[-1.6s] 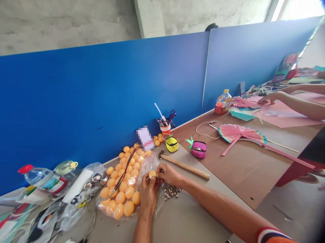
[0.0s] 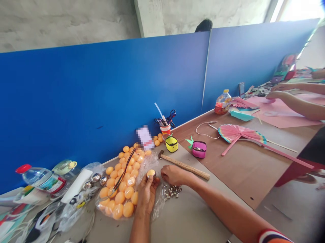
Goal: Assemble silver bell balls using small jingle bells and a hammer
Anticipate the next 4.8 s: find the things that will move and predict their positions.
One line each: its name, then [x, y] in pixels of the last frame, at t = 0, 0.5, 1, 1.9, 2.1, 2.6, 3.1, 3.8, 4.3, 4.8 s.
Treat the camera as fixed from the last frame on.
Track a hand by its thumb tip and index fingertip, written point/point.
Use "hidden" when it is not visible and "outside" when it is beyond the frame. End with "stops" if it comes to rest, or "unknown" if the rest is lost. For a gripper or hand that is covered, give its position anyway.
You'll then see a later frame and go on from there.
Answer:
right hand: [166, 178]/[165, 181] [162, 174]/[161, 172] [158, 176]/[157, 176] [158, 177]/[158, 174] [159, 177]/[159, 174] [167, 181]/[165, 181] [168, 182]/[166, 184] [158, 173]/[158, 172] [157, 176]/[157, 175] [159, 177]/[158, 175]

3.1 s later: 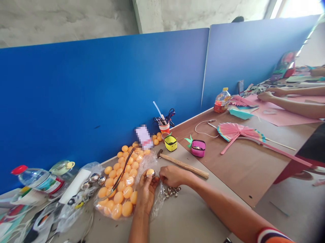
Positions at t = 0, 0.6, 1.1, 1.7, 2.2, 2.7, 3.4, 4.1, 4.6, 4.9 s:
right hand: [167, 182]/[165, 184] [157, 173]/[158, 171] [156, 175]/[156, 174] [158, 176]/[157, 175] [158, 175]/[159, 172] [167, 184]/[165, 187] [156, 173]/[158, 172] [157, 176]/[156, 175] stops

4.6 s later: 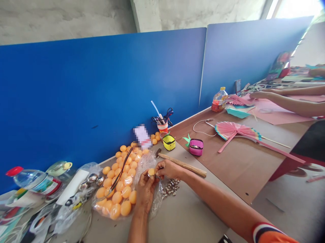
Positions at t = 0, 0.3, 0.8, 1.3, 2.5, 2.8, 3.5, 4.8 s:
right hand: [157, 175]/[156, 175] [155, 176]/[156, 174] [157, 172]/[159, 170] [174, 174]/[169, 177] [156, 173]/[156, 171] [156, 174]/[155, 173] [157, 174]/[156, 173] [161, 172]/[160, 172]

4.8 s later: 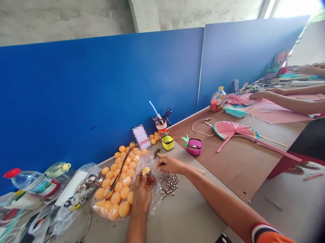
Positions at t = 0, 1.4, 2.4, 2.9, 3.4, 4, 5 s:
right hand: [160, 172]/[159, 172] [153, 174]/[153, 173] [153, 175]/[153, 174] [152, 176]/[153, 174] [151, 174]/[154, 171] [165, 179]/[162, 180] [167, 179]/[163, 180]

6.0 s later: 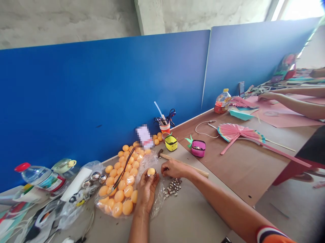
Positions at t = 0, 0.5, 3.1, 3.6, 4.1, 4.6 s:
right hand: [165, 174]/[163, 176] [164, 176]/[161, 178] [165, 171]/[165, 171] [175, 176]/[170, 179] [159, 169]/[160, 168] [161, 171]/[161, 167]

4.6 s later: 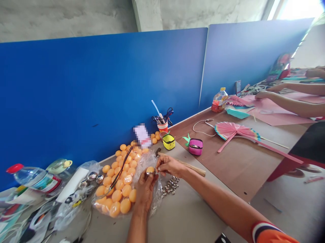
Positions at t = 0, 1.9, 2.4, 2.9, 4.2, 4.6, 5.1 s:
right hand: [158, 170]/[158, 166] [155, 174]/[155, 174] [154, 172]/[156, 171] [169, 171]/[164, 171] [154, 173]/[155, 171] stops

